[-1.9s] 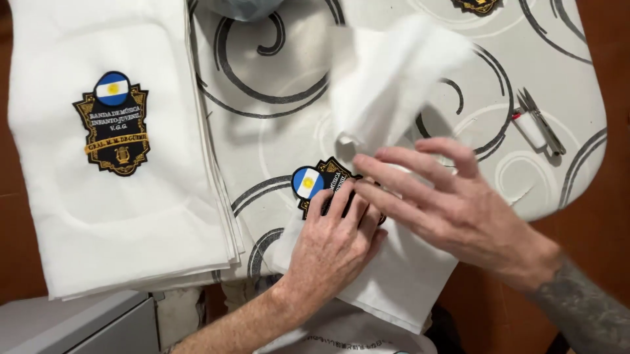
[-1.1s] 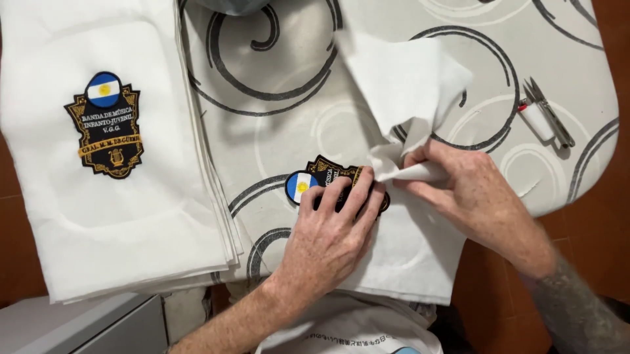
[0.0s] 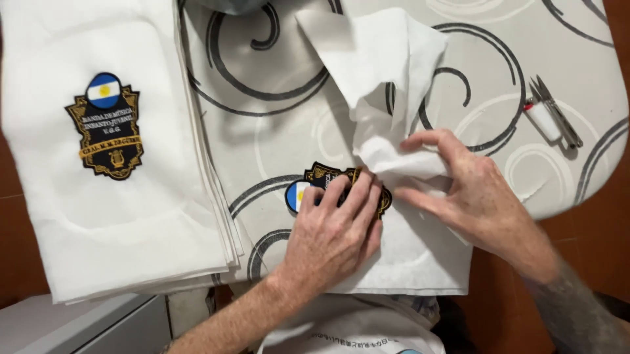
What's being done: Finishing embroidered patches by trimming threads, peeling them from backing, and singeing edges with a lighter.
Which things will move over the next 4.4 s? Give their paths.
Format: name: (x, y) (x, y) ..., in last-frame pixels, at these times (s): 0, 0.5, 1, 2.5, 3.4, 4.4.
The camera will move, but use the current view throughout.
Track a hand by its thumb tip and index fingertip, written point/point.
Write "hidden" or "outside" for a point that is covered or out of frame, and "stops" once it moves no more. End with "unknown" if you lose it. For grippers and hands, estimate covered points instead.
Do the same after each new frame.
white backing sheet: (404, 165) (401, 162) (399, 158) (372, 154) (384, 131) (388, 122)
right hand: (400, 197)/(405, 148) (399, 192)/(397, 146) (434, 201)/(445, 141) (397, 211)/(417, 166) (402, 215)/(436, 173) (405, 203)/(420, 177)

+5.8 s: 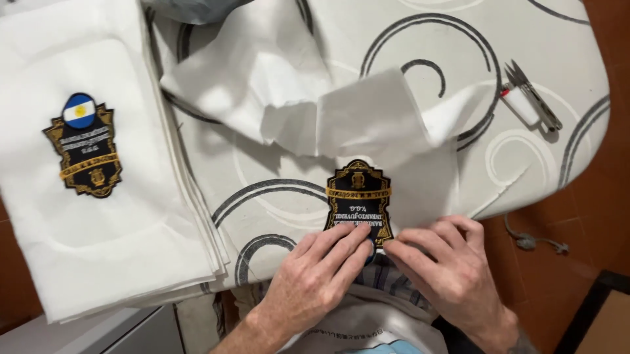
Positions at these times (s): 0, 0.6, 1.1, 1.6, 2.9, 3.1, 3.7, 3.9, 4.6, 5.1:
black and gold embroidered patch: (358, 208) (367, 211) (373, 205) (373, 208) (370, 193) (368, 194) (370, 197) (365, 195) (360, 200) (357, 200)
white backing sheet: (330, 123) (322, 157) (320, 153) (322, 160) (326, 121) (321, 122) (325, 123) (325, 118) (323, 125) (320, 123)
left hand: (358, 258)/(367, 241) (384, 249)/(394, 236) (385, 247)/(395, 234) (386, 248)/(396, 234) (389, 237)/(393, 230) (385, 241)/(395, 223) (391, 239)/(394, 226) (386, 237)/(388, 227) (375, 239)/(381, 226) (373, 239)/(382, 225)
right hand: (388, 257)/(389, 243) (408, 245)/(405, 237) (406, 240)/(409, 239) (405, 244)/(417, 232) (411, 236)/(406, 223) (411, 235)/(406, 223) (411, 236)/(410, 214) (407, 230)/(403, 216) (411, 213)/(403, 204) (400, 228)/(399, 203)

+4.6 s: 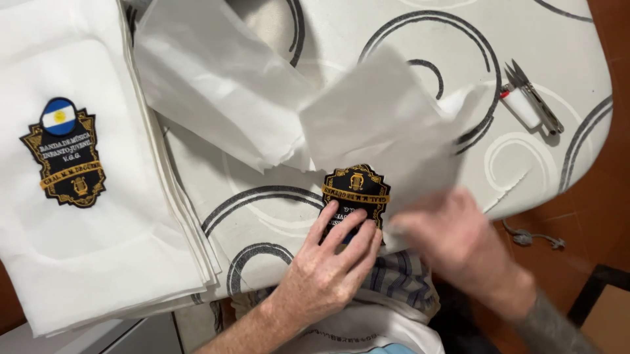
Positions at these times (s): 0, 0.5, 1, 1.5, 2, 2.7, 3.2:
white backing sheet: (315, 126) (312, 124) (311, 131) (311, 134) (312, 141) (315, 144) (313, 152)
left hand: (369, 248)/(376, 233) (367, 247)/(377, 233) (364, 244)/(369, 235) (364, 228)/(376, 204) (378, 228)/(375, 204) (363, 223)/(370, 204) (367, 216)/(368, 205)
right hand: (407, 218)/(399, 208) (396, 234)/(394, 207) (390, 224)/(395, 206) (393, 223)/(395, 203) (398, 219)/(392, 194) (389, 204)/(395, 197) (394, 199)/(402, 182)

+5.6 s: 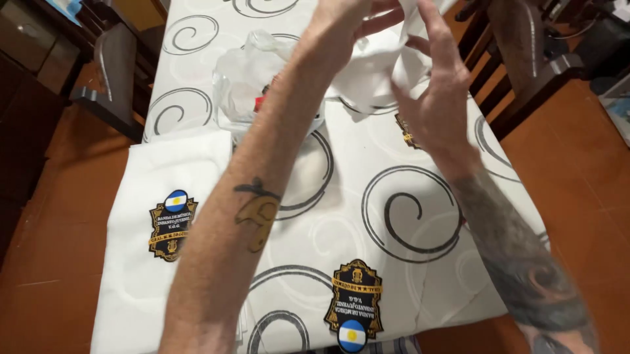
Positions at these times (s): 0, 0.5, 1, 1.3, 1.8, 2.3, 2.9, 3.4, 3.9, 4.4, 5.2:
black and gold embroidered patch: (353, 306) (353, 306) (353, 305) (350, 301) (337, 297) (320, 270) (324, 267) (338, 294) (332, 299) (333, 307) (317, 295)
white backing sheet: (379, 59) (366, 93) (357, 117) stops
white lighter with red button: (472, 231) (472, 231) (472, 231) (475, 239) (474, 236) (549, 292) (575, 334) (410, 291) (404, 310) (411, 321) (426, 293)
left hand: outside (353, 160)/(344, 107) (365, 320)/(335, 275) (355, 314)/(341, 267) (327, 297)/(323, 268) (430, 268)/(398, 210) (386, 308)/(369, 289) (335, 284)/(328, 262) (342, 294)/(334, 274) (343, 299)/(328, 291) (324, 294)/(313, 280)

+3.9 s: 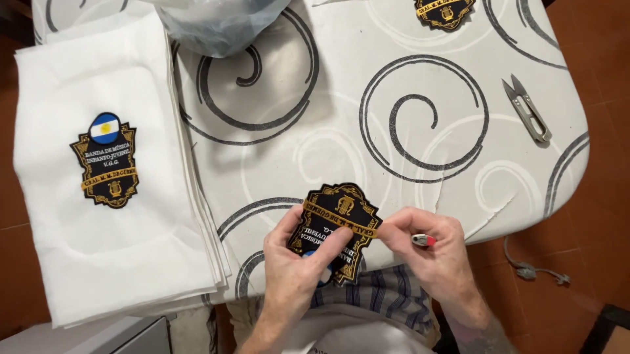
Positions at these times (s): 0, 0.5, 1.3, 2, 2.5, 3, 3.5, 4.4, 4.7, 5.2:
black and gold embroidered patch: (333, 234) (335, 243) (313, 230) (281, 226) (303, 198) (327, 206) (328, 207) (332, 207) (333, 210) (329, 212)
white lighter with red button: (423, 240) (429, 251) (447, 219) outside (406, 200) (394, 223) (403, 225) (380, 223) (384, 222) (394, 222)
left hand: (347, 231)/(334, 206) (349, 237)/(328, 228) (324, 232)/(306, 216) (274, 239)/(246, 215) (290, 207)/(286, 198) (316, 214)/(311, 204) (320, 214)/(303, 197) (325, 213)/(307, 198) (326, 214)/(307, 200) (325, 218)/(295, 197)
right hand: (381, 230)/(380, 245) (385, 237)/(382, 237) (418, 198)/(410, 210) outside (413, 203)/(412, 186) (383, 230)/(412, 230) (391, 229)/(418, 239) (376, 235)/(399, 245) (377, 233)/(401, 244) (385, 235)/(412, 245)

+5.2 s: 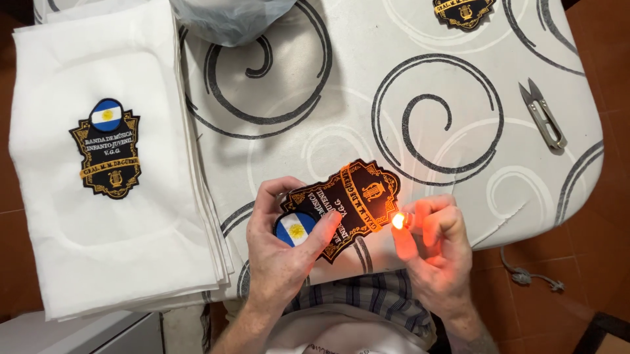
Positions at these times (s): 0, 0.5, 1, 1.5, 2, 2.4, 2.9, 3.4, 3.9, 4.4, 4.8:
black and gold embroidered patch: (338, 209) (340, 211) (350, 214) (342, 192) (342, 188) (348, 187) (352, 187) (351, 184) (350, 179) (356, 181) (359, 193)
white lighter with red button: (407, 222) (402, 227) (441, 235) (438, 233) (429, 243) (396, 239) (397, 238) (405, 221) (399, 226) (402, 226) (388, 238)
left hand: (335, 216)/(305, 193) (338, 217)/(308, 194) (339, 219)/(313, 182) (364, 215)/(365, 212) (362, 214)/(360, 202) (363, 218)/(357, 207) (362, 219)/(356, 204) (357, 218)/(352, 194) (350, 212)/(350, 188) (347, 206)/(354, 184) (340, 204)/(348, 187)
right hand: (395, 235)/(424, 247) (393, 236)/(421, 251) (400, 224)/(398, 232) (429, 232)/(431, 213) (410, 245)/(436, 251) (386, 249)/(413, 260) (391, 245)/(421, 258) (397, 231)/(425, 245) (393, 236)/(423, 252) (393, 239)/(423, 254) (378, 247)/(409, 261)

